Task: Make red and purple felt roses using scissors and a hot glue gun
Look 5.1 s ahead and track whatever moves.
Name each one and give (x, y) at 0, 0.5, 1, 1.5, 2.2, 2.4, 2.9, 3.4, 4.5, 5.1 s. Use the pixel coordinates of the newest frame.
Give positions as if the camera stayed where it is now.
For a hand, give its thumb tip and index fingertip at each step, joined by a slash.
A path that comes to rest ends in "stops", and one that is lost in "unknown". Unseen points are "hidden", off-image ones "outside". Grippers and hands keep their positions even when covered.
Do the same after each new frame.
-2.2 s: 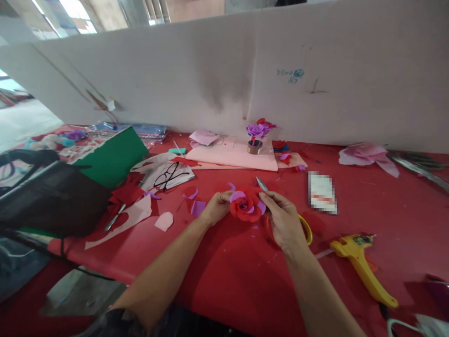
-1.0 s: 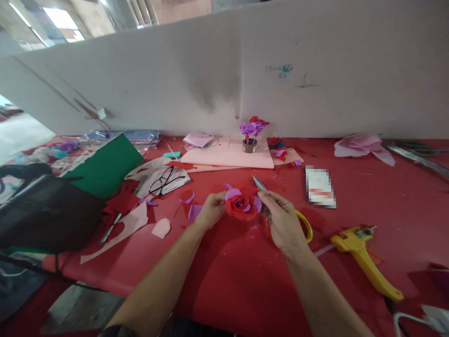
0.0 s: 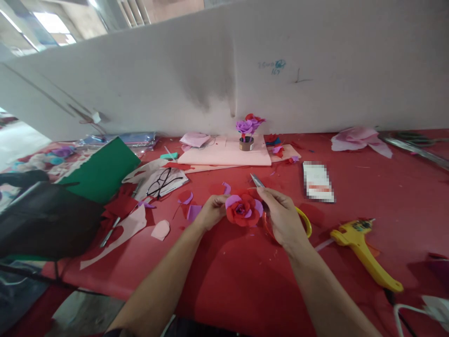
red and purple felt rose: (243, 209) (238, 199) (240, 197) (232, 190) (226, 189) (228, 190) (248, 183) (249, 189) (245, 196) (248, 189)
left hand: (240, 212)/(240, 213) (236, 204)/(236, 204) (236, 203)/(236, 201) (230, 198)/(229, 192) (237, 202)/(234, 197) (238, 203)/(235, 197) (220, 172)/(228, 181) (231, 183)/(233, 184) (233, 185)/(234, 180) (247, 201)/(245, 195)
right hand: (258, 189)/(253, 188) (264, 183)/(251, 189) (258, 190)/(254, 189) (253, 195)/(250, 192) (236, 205)/(233, 202) (237, 204)/(232, 203) (255, 194)/(253, 194) (248, 201)/(245, 194) (243, 205)/(239, 199) (244, 202)/(240, 197)

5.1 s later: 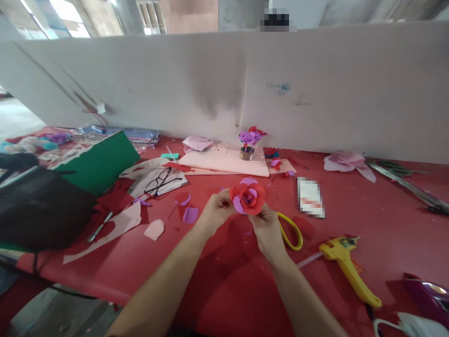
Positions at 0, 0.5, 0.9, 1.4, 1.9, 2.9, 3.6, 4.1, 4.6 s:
red and purple felt rose: (248, 197) (244, 200) (244, 199) (245, 203) (245, 208) (241, 201) (238, 196) (236, 194) hidden
left hand: (246, 208)/(245, 202) (233, 204)/(239, 202) (238, 204)/(241, 203) (240, 209)/(243, 209) (246, 212)/(248, 212) (244, 205)/(242, 206) (243, 202)/(242, 201) (237, 197)/(236, 195) unknown
right hand: (243, 208)/(239, 204) (260, 199)/(255, 196) (254, 200)/(252, 200) (265, 196)/(259, 201) (258, 199)/(255, 198) (264, 198)/(263, 197) (268, 195)/(264, 200) (256, 200)/(254, 204) (264, 199)/(264, 195)

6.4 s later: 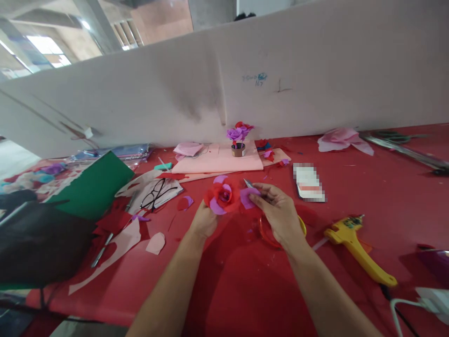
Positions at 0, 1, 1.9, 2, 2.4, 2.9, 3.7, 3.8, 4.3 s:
red and purple felt rose: (221, 196) (237, 206) (237, 207) (237, 205) (236, 205) (230, 199) (216, 188) (215, 187) (228, 196)
purple felt petal: (248, 198) (252, 199) (255, 199) (255, 199) (254, 198) (244, 194) (225, 181) (225, 180) (242, 192)
left hand: (230, 198)/(227, 193) (235, 207)/(234, 211) (237, 210)/(235, 209) (237, 211)/(234, 209) (237, 207)/(234, 210) (231, 201)/(231, 200) (220, 194)/(217, 193) (220, 194)/(217, 194) (230, 202)/(228, 199)
right hand: (250, 195)/(253, 185) (250, 197)/(247, 197) (255, 191)/(254, 205) (256, 191)/(253, 204) (256, 189)/(251, 200) (258, 186)/(247, 198) (237, 213)/(234, 216) (230, 225)/(227, 226) (249, 193)/(245, 193)

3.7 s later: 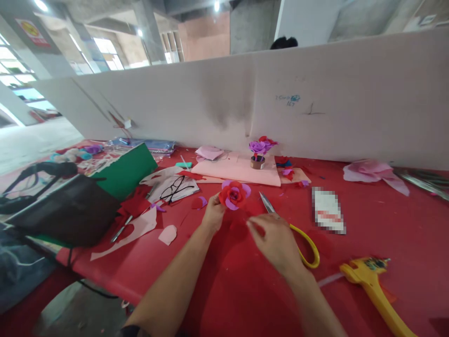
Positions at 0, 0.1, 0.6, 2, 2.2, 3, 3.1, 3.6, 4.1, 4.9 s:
red and purple felt rose: (234, 195) (233, 194) (246, 205) (225, 204) (227, 212) stops
purple felt petal: (246, 190) (246, 189) (262, 204) (237, 225) (232, 228) (230, 232) stops
yellow hot glue gun: (370, 281) (370, 281) (370, 281) (370, 281) (368, 282) (365, 284) (328, 278) (254, 254) (252, 255) (257, 253)
left hand: (237, 201)/(234, 199) (237, 201)/(233, 201) (246, 211)/(244, 208) (240, 221)/(232, 219) (235, 224)/(228, 223) (233, 228)/(232, 230) (233, 228)/(232, 230) (230, 230)/(234, 229) (226, 233)/(231, 230) (227, 234)/(231, 231)
right hand: (251, 223)/(247, 225) (241, 233)/(237, 234) (267, 207)/(263, 206) (295, 246)/(290, 237) (358, 282)/(363, 267) (338, 284)/(346, 297) (309, 281)/(319, 300) (247, 261)/(257, 287) (244, 262)/(256, 290) (249, 261)/(263, 290)

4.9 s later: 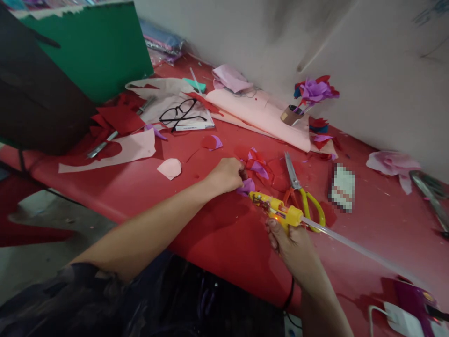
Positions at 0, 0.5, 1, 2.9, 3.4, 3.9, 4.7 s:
red and purple felt rose: (256, 166) (256, 166) (256, 166) (256, 166) (256, 166) (256, 166) (286, 157)
purple felt petal: (246, 186) (246, 188) (246, 188) (246, 186) (249, 184) (275, 181) (295, 178)
yellow hot glue gun: (280, 213) (281, 215) (289, 215) (284, 212) (370, 246) (385, 249) (387, 248)
left hand: (240, 185)/(246, 183) (238, 185)/(245, 183) (240, 185)/(245, 182) (240, 186)/(244, 182) (247, 183)/(248, 180) (272, 177)/(266, 172) (287, 180)/(279, 177)
right hand: (268, 218)/(273, 243) (269, 219)/(277, 245) (277, 219)/(285, 246) (274, 218)/(283, 243) (363, 250)/(359, 249) (391, 253)/(380, 239) (302, 181)/(292, 176)

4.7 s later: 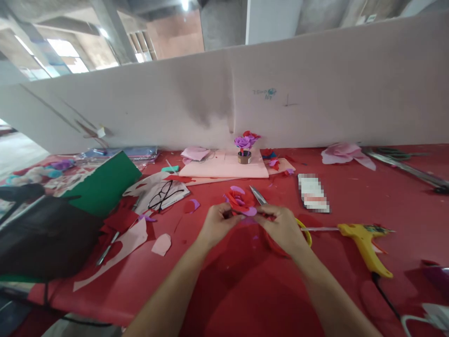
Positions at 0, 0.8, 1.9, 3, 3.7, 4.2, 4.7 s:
red and purple felt rose: (238, 198) (231, 201) (238, 213) (243, 213) (244, 212) (236, 200) (238, 207)
purple felt petal: (249, 213) (265, 200) (265, 200) (264, 204) (264, 199) stops
right hand: (252, 213)/(248, 211) (273, 196)/(270, 197) (269, 199)/(263, 197) (268, 200)/(263, 196) (270, 199)/(268, 198) stops

